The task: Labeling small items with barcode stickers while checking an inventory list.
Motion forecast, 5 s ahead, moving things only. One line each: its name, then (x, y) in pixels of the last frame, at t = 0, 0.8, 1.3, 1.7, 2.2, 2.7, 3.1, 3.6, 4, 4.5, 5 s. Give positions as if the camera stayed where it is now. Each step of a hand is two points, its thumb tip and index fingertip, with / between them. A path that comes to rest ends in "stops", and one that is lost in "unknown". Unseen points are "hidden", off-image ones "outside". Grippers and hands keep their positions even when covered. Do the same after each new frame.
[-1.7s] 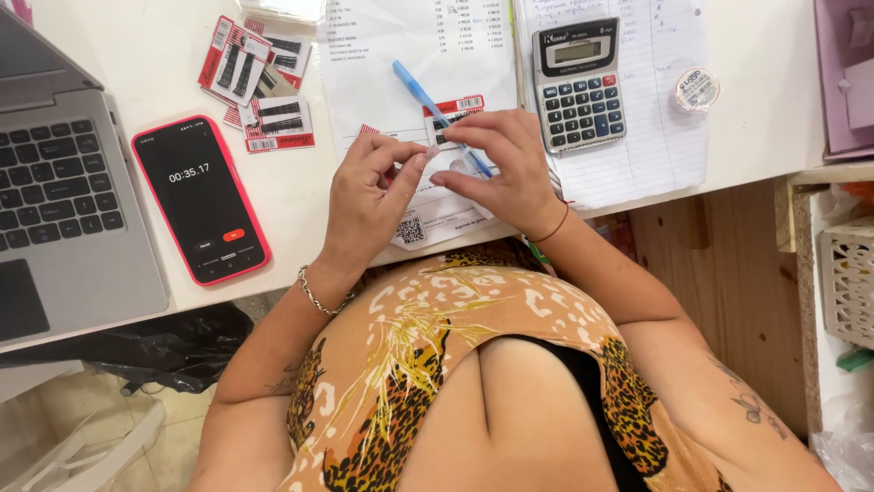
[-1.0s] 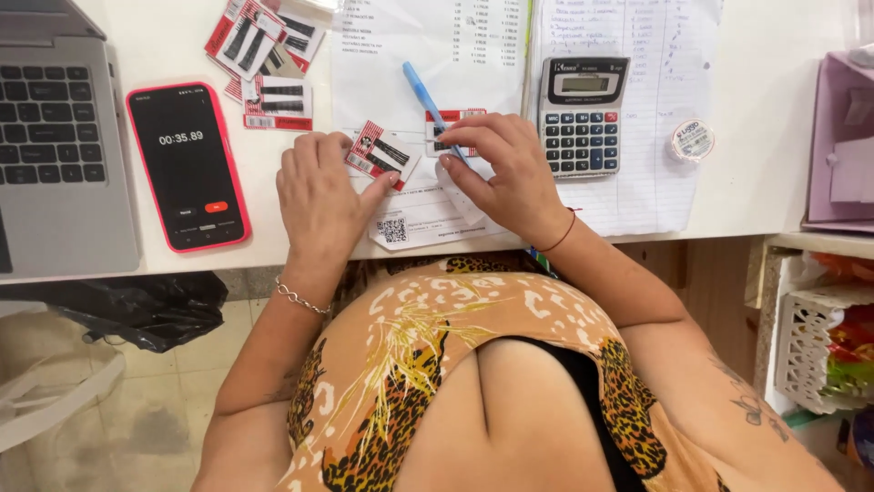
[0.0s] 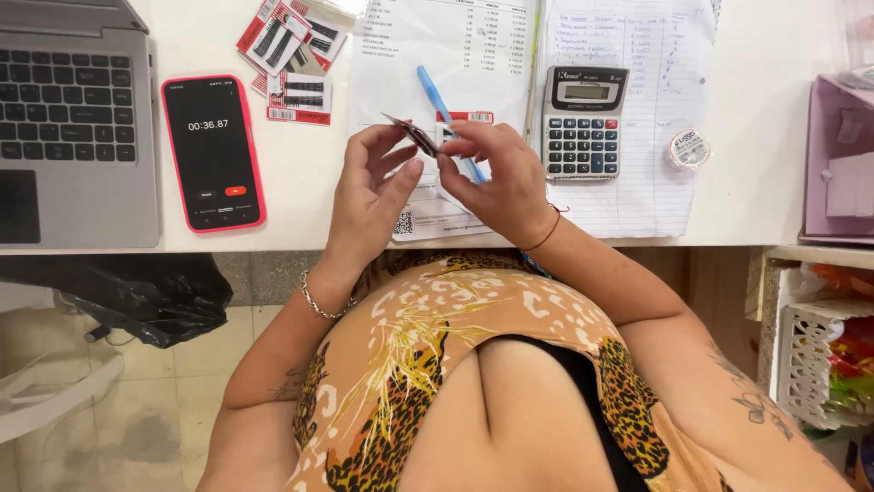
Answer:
red and white card of black hairpins: (414, 135) (403, 165) (402, 168) (401, 167) (385, 174) (358, 80) stops
white label backing strip: (463, 185) (463, 185) (463, 185) (463, 185) (463, 185) (463, 185) (444, 187) (241, 265) (251, 225) (249, 190) (264, 162)
left hand: (418, 161)/(394, 133) (389, 175)/(394, 139) (391, 180)/(397, 143) (388, 180)/(393, 142) (373, 156)/(379, 147) (425, 167)/(419, 131) (445, 188)/(444, 172) (267, 230)/(263, 219) (282, 215)/(267, 225) (270, 215)/(280, 199) (287, 190)/(289, 182)
right hand: (440, 157)/(450, 125) (419, 140)/(424, 138) (408, 142)/(415, 142) (401, 143)/(412, 144) (406, 145)/(433, 118) (459, 210)/(458, 181) (454, 207)/(460, 192) (344, 257)/(337, 251) (340, 227)/(343, 201) (298, 184)/(298, 172) (289, 177)/(297, 165)

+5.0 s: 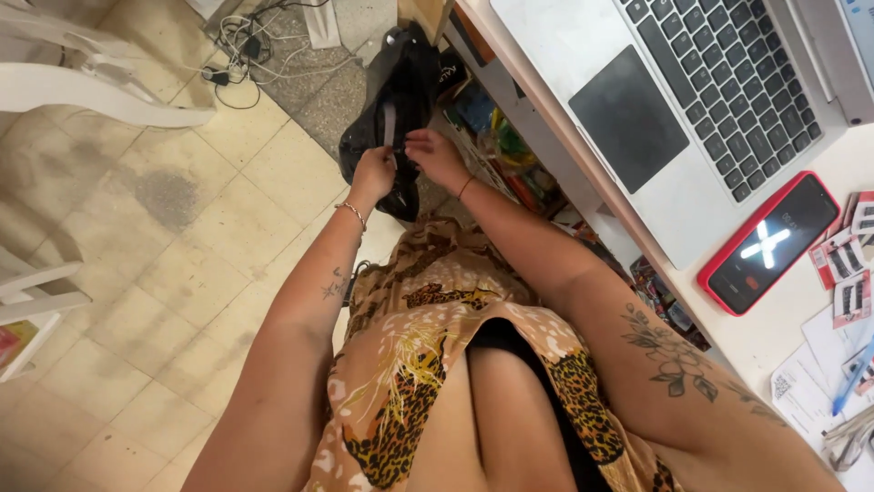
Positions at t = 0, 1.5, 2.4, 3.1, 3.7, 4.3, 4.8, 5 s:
roll of white labels: outside outside outside (845, 235) (625, 195) (590, 180) (576, 189) (578, 184)
white strip of price labels: hidden hidden hidden hidden hidden hidden (605, 182) (624, 173)
left hand: (389, 157)/(390, 147) (503, 261)/(521, 248) (677, 256)/(692, 246) (706, 262)/(730, 244) (598, 208)/(616, 184) (569, 197)/(592, 175) (565, 204)/(573, 169) (563, 198)/(565, 164)
right hand: (404, 148)/(409, 136) (536, 285)/(531, 260) (724, 252)/(732, 235) (789, 241)/(863, 214) (605, 208)/(614, 183) (564, 190)/(579, 180) (629, 178)/(658, 173) (663, 164)/(692, 156)

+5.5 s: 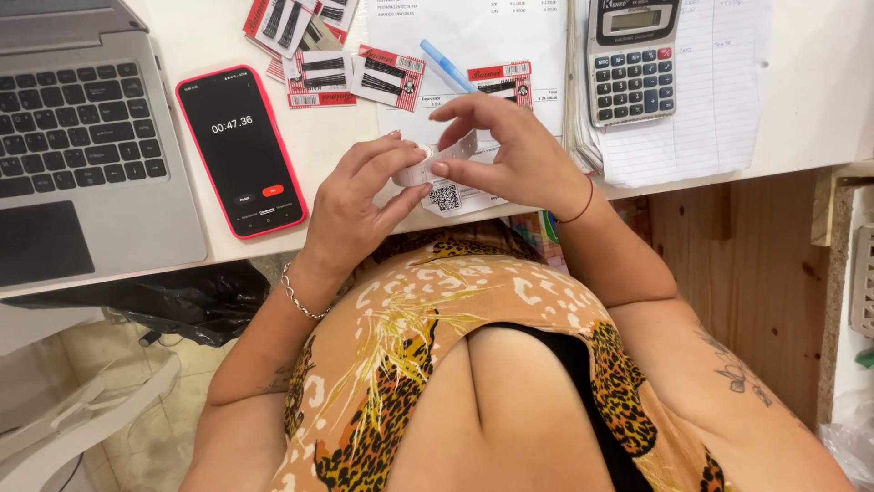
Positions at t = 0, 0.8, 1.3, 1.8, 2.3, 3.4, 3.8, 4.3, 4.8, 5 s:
blue ballpoint pen: (468, 87) (468, 87) (468, 87) (468, 87) (468, 87) (468, 87) (468, 87) (468, 87) (490, 106) (498, 108)
roll of white labels: (412, 167) (402, 156) (389, 160) (395, 168) (548, 145) (719, 87) (699, 98) stops
white strip of price labels: (457, 148) (458, 156) (447, 167) (448, 182) (594, 159) (806, 109) (633, 144) (459, 179) (442, 162) (442, 162)
left hand: (424, 184)/(419, 151) (414, 167)/(411, 143) (397, 164)/(399, 149) (401, 168)/(406, 153) (556, 146)/(559, 130) (698, 136)/(726, 82) (634, 138)/(635, 128) (438, 174)/(435, 149) (452, 231)/(451, 175) (453, 228)/(450, 175)
right hand: (438, 163)/(434, 120) (425, 171)/(428, 136) (419, 166)/(432, 154) (425, 178)/(438, 165) (567, 169)/(604, 107) (790, 104)/(843, 78) (614, 156)/(646, 109) (469, 180)/(477, 156) (518, 145)/(520, 131) (514, 144)/(505, 121)

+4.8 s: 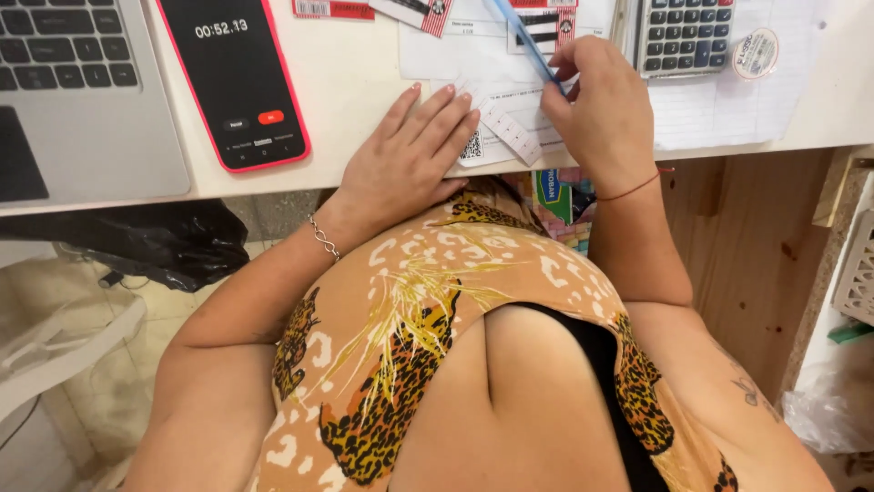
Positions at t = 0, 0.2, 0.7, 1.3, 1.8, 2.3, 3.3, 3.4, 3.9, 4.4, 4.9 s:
blue ballpoint pen: (529, 41) (543, 42) (571, 55) (555, 69) (559, 71) (563, 69) (483, 11) stops
white strip of price labels: (511, 131) (511, 131) (511, 131) (511, 131) (511, 131) (511, 131) (511, 131) (511, 131) (511, 131) (476, 103) (474, 91)
left hand: (469, 184)/(477, 119) (470, 181)/(478, 119) (462, 150)/(482, 119) (461, 149)/(479, 120) (461, 148)/(478, 120) (463, 150)/(480, 120) (460, 148)/(478, 120) (459, 147)/(477, 121) (456, 149)/(475, 119) (458, 154)/(476, 117) (445, 100)/(424, 91)
right hand: (553, 91)/(558, 75) (554, 88)/(549, 59) (482, 73)/(477, 62) (473, 87)/(476, 86) (475, 85)/(479, 86) (478, 82)/(482, 82) (494, 117)/(508, 90) (494, 130)/(501, 94) (496, 129)/(510, 116) (504, 136)/(509, 120) (473, 117)/(483, 108)

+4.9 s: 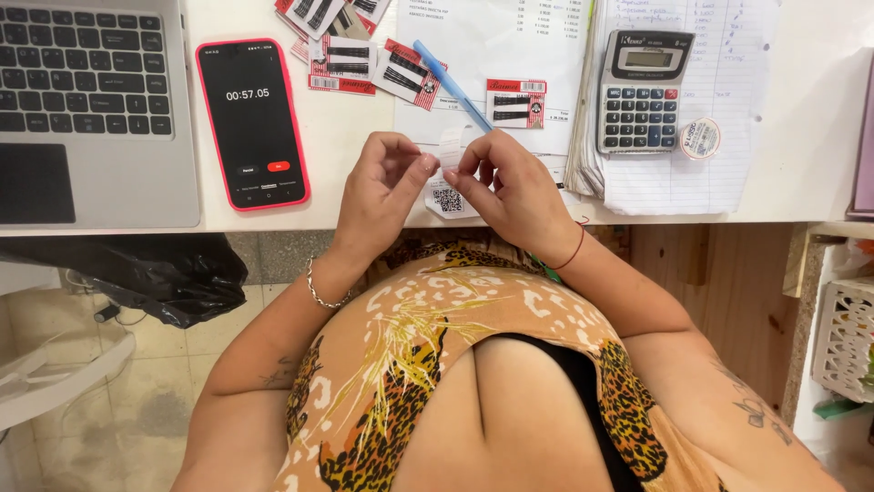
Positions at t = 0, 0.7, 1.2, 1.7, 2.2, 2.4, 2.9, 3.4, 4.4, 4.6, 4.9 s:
red and white card of black hairpins: (516, 104) (516, 104) (516, 104) (516, 104) (516, 104) (516, 104) (516, 104) (520, 101) (467, 87) stops
white strip of price labels: (452, 153) (455, 145) (460, 141) (468, 151) (455, 140) (449, 135) (436, 136) (446, 137) (465, 140) stops
left hand: (427, 159)/(411, 151) (454, 157)/(442, 119) (458, 141)/(463, 128) (463, 146)/(475, 137) (482, 127)/(478, 129) (477, 121)/(478, 121) (473, 116)/(478, 105) (481, 126)/(487, 114) (455, 107)/(458, 70) (454, 111)/(460, 72) (459, 114)/(458, 73)
right hand: (453, 175)/(461, 168) (470, 143)/(483, 113) (472, 135)/(472, 117) (490, 131)/(490, 134) (494, 126)/(492, 128) (488, 123)/(492, 105) (530, 99)/(549, 57) (535, 109)/(555, 38) (501, 83)/(500, 90) (499, 76)/(501, 86) (492, 76)/(499, 86)

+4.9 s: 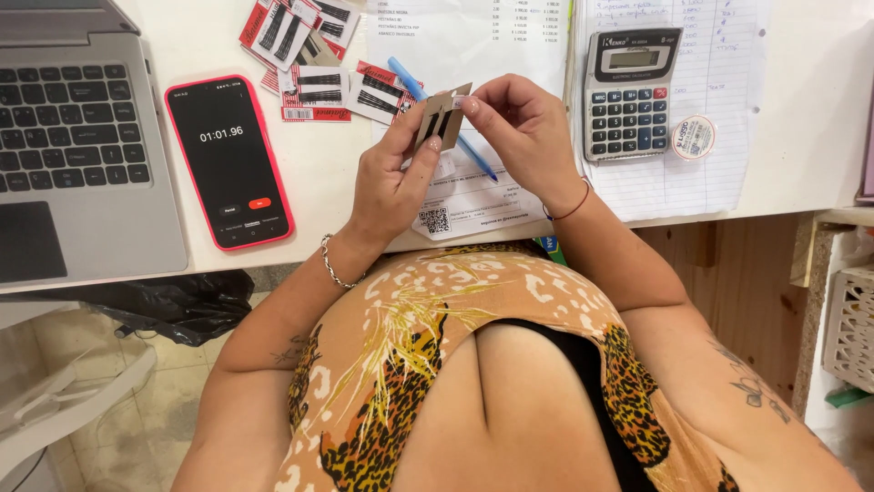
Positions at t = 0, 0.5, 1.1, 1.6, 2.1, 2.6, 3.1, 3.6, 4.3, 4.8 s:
red and white card of black hairpins: (441, 119) (441, 119) (440, 119) (441, 119) (444, 121) (445, 122) (446, 122) (448, 123) (511, 71) (499, 90)
left hand: (434, 144)/(430, 101) (434, 145)/(429, 102) (435, 144)/(438, 103) (437, 147)/(442, 104) (439, 149)/(445, 105) (440, 149)/(448, 107) (438, 148)/(438, 105) (437, 145)/(435, 99) (392, 132)/(392, 116) (398, 113)/(343, 82)
right hand: (465, 102)/(474, 110) (462, 104)/(473, 113) (460, 104)/(472, 113) (459, 104)/(473, 117) (464, 104)/(473, 116) (466, 105)/(479, 120) (467, 101)/(490, 110) (457, 107)/(481, 113) (522, 83)/(522, 76) (493, 118)/(499, 105)

